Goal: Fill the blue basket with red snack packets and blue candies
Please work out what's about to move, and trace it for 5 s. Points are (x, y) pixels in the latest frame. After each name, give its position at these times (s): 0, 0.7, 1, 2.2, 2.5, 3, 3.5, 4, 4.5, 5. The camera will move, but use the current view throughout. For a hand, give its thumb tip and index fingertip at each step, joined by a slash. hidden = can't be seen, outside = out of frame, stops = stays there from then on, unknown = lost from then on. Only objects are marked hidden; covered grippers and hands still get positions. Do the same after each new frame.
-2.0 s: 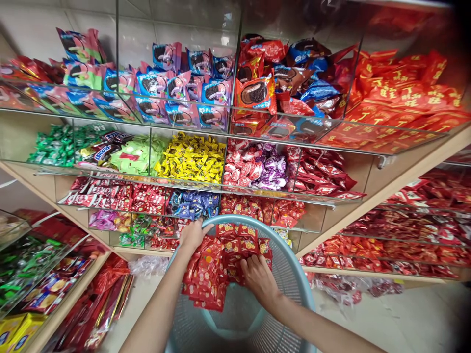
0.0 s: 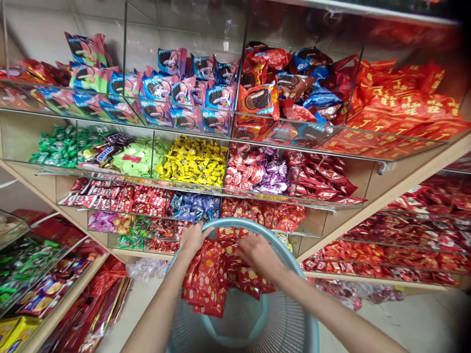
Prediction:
blue plastic basket: (241, 306) (241, 294) (241, 297) (240, 306) stops
red snack packet: hidden hidden (248, 208) (243, 272) (242, 280) (247, 274) stops

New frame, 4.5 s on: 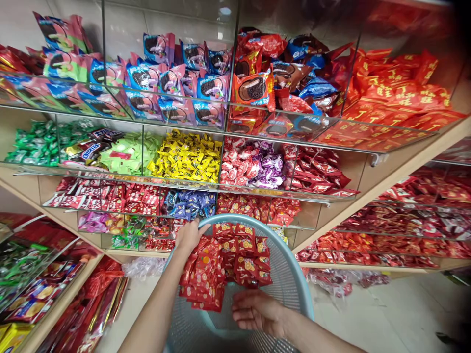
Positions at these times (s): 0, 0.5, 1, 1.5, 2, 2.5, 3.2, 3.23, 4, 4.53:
blue plastic basket: (237, 302) (237, 301) (238, 297) (236, 283) (238, 277) (235, 279) (236, 278) (236, 278) (236, 287) (237, 286)
red snack packet: hidden hidden hidden hidden (240, 206) (216, 229) (211, 228) (212, 228) (219, 222) (254, 237)
right hand: (239, 303)/(236, 298) (236, 286)/(233, 282) (242, 211)/(239, 213) (235, 211)/(236, 204) (242, 201)/(243, 204) (227, 225)/(228, 227) (218, 216)/(217, 222) (218, 216)/(217, 222) (225, 216)/(225, 216) (257, 232)/(255, 230)

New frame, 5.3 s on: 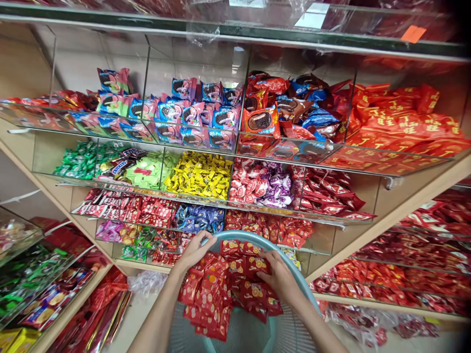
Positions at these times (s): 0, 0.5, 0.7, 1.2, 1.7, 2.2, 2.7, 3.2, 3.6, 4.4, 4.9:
red snack packet: hidden hidden hidden hidden (256, 226) (239, 240) (225, 251) (225, 249) (225, 247) (274, 243) (266, 243)
left hand: (214, 239)/(214, 241) (213, 239)/(213, 241) (214, 239)/(213, 242) (215, 240)/(212, 244) (215, 240)/(212, 245) (216, 241)/(218, 247) (217, 248)/(217, 253) (217, 246)/(217, 252) (216, 245)/(218, 251) stops
right hand: (261, 272)/(259, 256) (261, 264)/(261, 249) (263, 233)/(260, 229) (258, 225)/(257, 220) (258, 216)/(255, 219) (250, 232)/(248, 236) (231, 239)/(232, 244) (233, 238)/(233, 242) (228, 246)/(228, 246) (275, 242)/(276, 243) (263, 243)/(268, 242)

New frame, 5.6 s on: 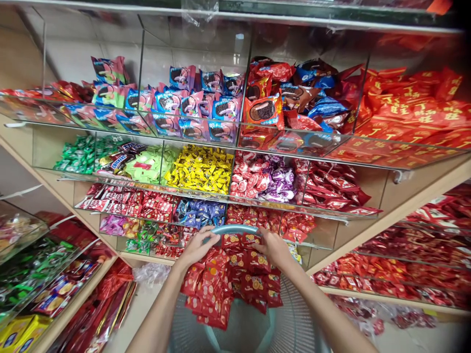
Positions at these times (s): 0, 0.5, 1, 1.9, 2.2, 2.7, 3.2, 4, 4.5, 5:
blue plastic basket: (247, 310) (248, 309) (248, 308) (248, 310) (247, 311) (246, 311) (245, 312) (246, 318) stops
red snack packet: hidden hidden hidden hidden (258, 224) (227, 249) (226, 248) (290, 255) (254, 290) (259, 306)
right hand: (255, 244)/(259, 236) (262, 222)/(262, 223) (258, 223)/(259, 218) (264, 218)/(264, 219) (259, 219)/(259, 225) (234, 253)/(238, 260) (232, 248)/(237, 256) (284, 261)/(284, 262) (251, 304)/(254, 307) (259, 329)/(256, 322)

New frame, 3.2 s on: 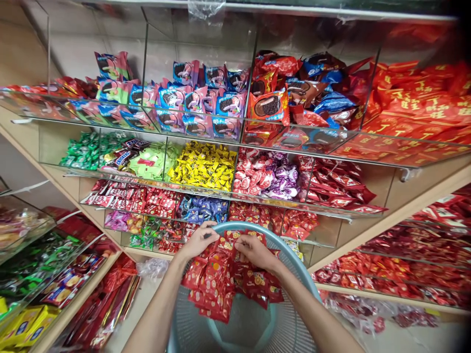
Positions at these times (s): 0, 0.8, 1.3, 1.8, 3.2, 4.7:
red snack packet: (229, 244) (293, 252) (256, 285) (261, 301) (238, 245) (239, 238)
right hand: (235, 245)/(239, 252) (286, 258)/(286, 259) (254, 299)/(257, 302) (261, 323)/(257, 317) (242, 253)/(241, 248) (243, 231)/(246, 226)

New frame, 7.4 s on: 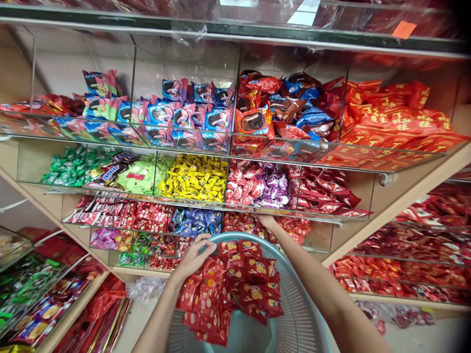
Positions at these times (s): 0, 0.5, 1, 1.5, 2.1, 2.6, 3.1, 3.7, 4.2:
blue plastic basket: (247, 314) (246, 319) (242, 320) (240, 320) (242, 329) (242, 331) (242, 334) (242, 336) (242, 331)
red snack packet: hidden (250, 226) (252, 231) (251, 229) (268, 258) (268, 273) (258, 302) (256, 301) (252, 299)
left hand: (214, 246)/(215, 249) (209, 249)/(201, 247) (204, 254)/(197, 251) stops

